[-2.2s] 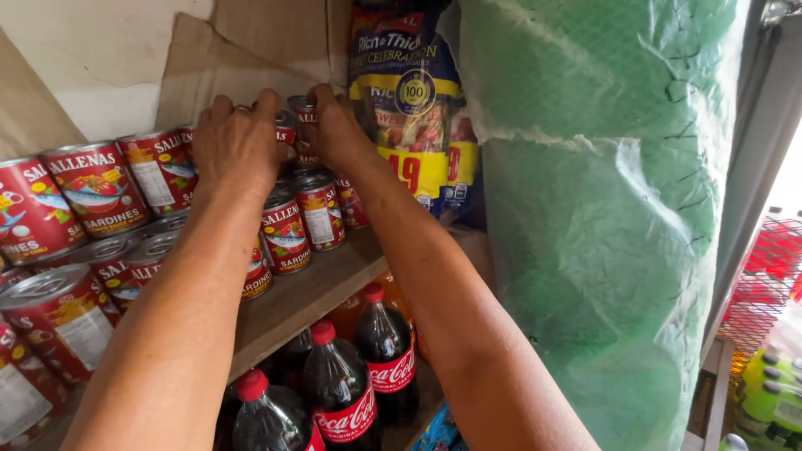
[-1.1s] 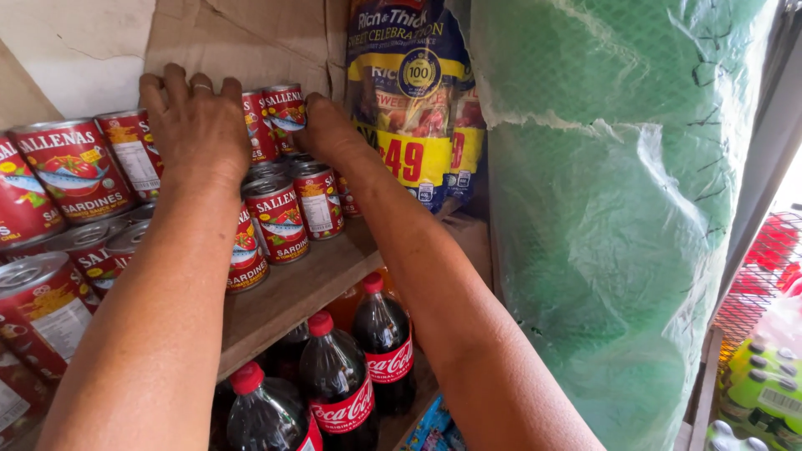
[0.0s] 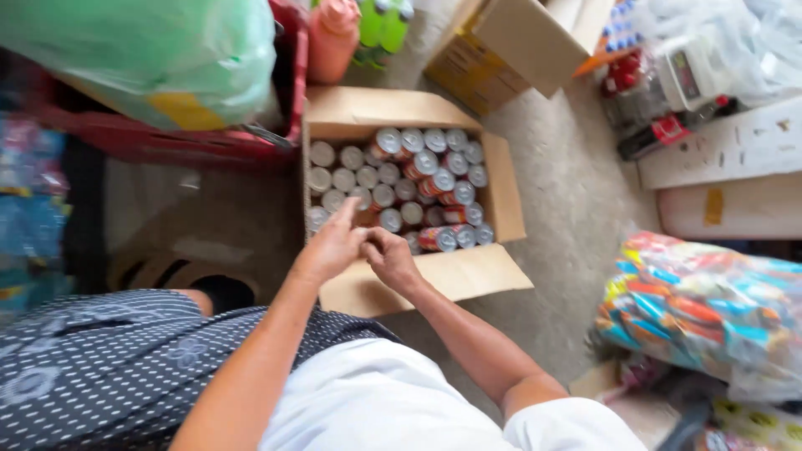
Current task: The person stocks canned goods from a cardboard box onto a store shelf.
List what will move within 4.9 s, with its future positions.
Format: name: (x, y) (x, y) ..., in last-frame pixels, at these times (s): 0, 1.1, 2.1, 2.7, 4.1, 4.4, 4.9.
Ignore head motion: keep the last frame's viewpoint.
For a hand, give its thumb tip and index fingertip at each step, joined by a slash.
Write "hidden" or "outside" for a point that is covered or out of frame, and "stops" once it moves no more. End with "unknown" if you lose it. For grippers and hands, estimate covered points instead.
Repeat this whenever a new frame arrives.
red sardine can: hidden (380, 203) (380, 203) (380, 203) (345, 220) (344, 220) (350, 223)
left hand: (364, 227)/(359, 196) (347, 222)/(343, 195) (355, 228)/(346, 201) (352, 225)/(346, 195) (336, 235)/(331, 181) (341, 242)/(335, 184) (348, 230)/(340, 210)
right hand: (363, 244)/(362, 239) (386, 236)/(398, 195) (381, 225)/(389, 195) (382, 214)/(376, 183) (353, 234)/(333, 195) (352, 235)/(355, 185) (355, 250)/(360, 211)

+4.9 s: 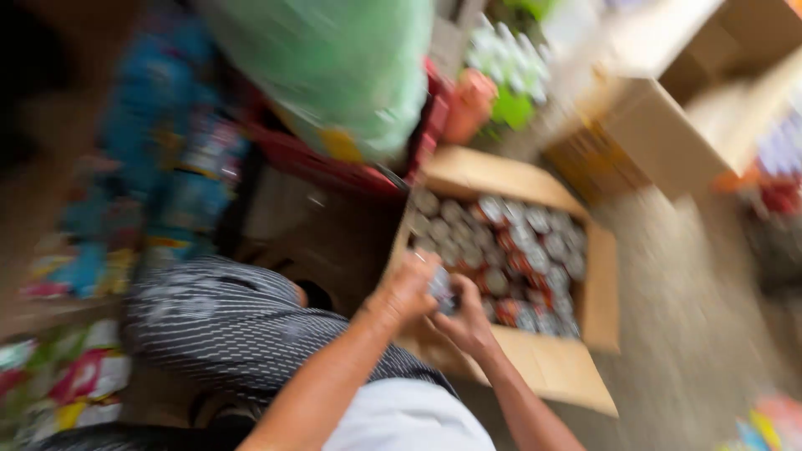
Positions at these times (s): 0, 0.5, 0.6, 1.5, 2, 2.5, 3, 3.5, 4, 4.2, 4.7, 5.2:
red sardine can: (437, 286) (306, 247) (92, 250) hidden hidden hidden hidden hidden hidden hidden hidden hidden
red sardine can: (451, 304) (389, 240) (255, 220) hidden hidden hidden hidden hidden hidden hidden hidden hidden
left hand: (435, 292)/(435, 272) (298, 285)/(274, 215) (92, 297)/outside unknown
right hand: (433, 312)/(450, 278) (403, 276)/(406, 221) (293, 250)/(285, 160) unknown

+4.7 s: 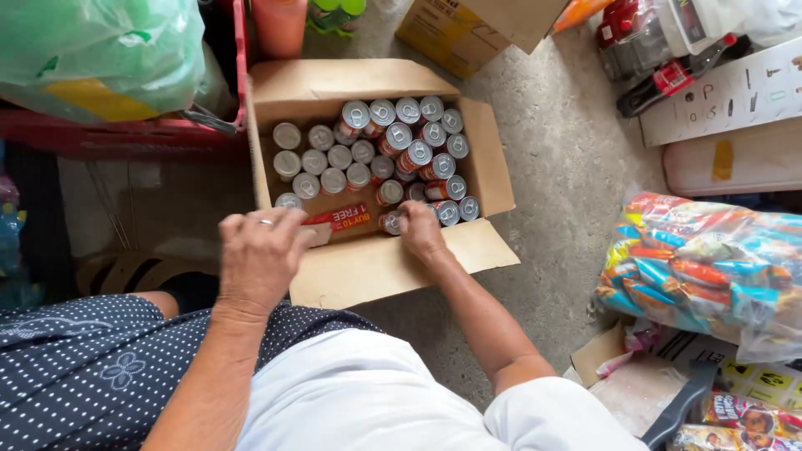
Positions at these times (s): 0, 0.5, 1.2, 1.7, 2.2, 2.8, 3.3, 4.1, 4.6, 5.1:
red sardine can: hidden (415, 215) (295, 210) (202, 241) outside hidden hidden hidden hidden hidden
red sardine can: (391, 223) (391, 223) (380, 201) hidden hidden hidden hidden hidden hidden hidden
left hand: (319, 242)/(308, 220) (327, 245)/(348, 228) (316, 236)/(290, 188) unknown
right hand: (400, 218)/(401, 206) (412, 222)/(422, 203) (370, 201)/(387, 191) (333, 193)/(325, 171) unknown

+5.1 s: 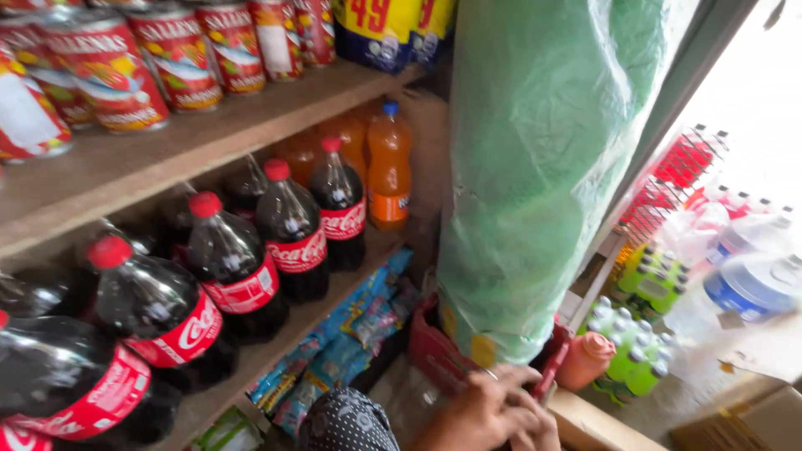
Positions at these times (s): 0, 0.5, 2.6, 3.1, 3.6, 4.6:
red sardine can: hidden hidden hidden (476, 410) (352, 179) outside
red sardine can: hidden hidden hidden hidden (513, 337) outside
left hand: (531, 420)/(535, 381) outside unknown
right hand: (493, 423)/(488, 406) outside unknown

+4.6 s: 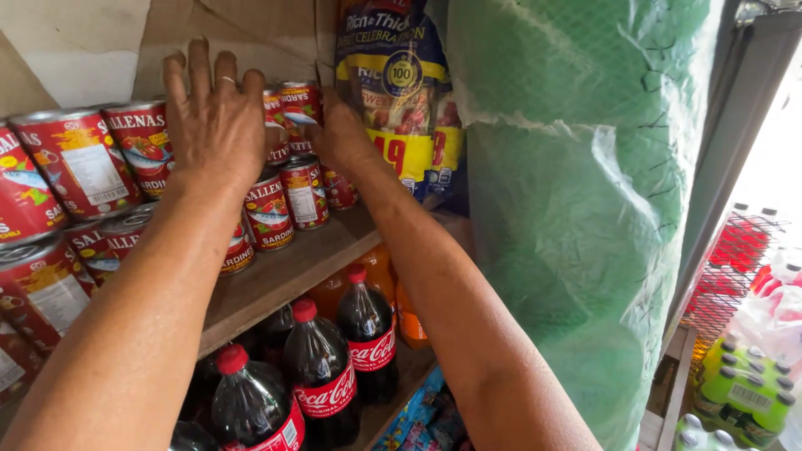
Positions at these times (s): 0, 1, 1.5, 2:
red sardine can: (272, 125) (276, 111) (240, 112) hidden
red sardine can: (299, 116) (309, 117) (282, 104) hidden
left hand: (274, 137)/(247, 76) (295, 152)/(295, 112) (400, 409)/(417, 328) outside
right hand: (305, 128)/(314, 96) (322, 129)/(333, 85) (391, 270)/(393, 234) outside

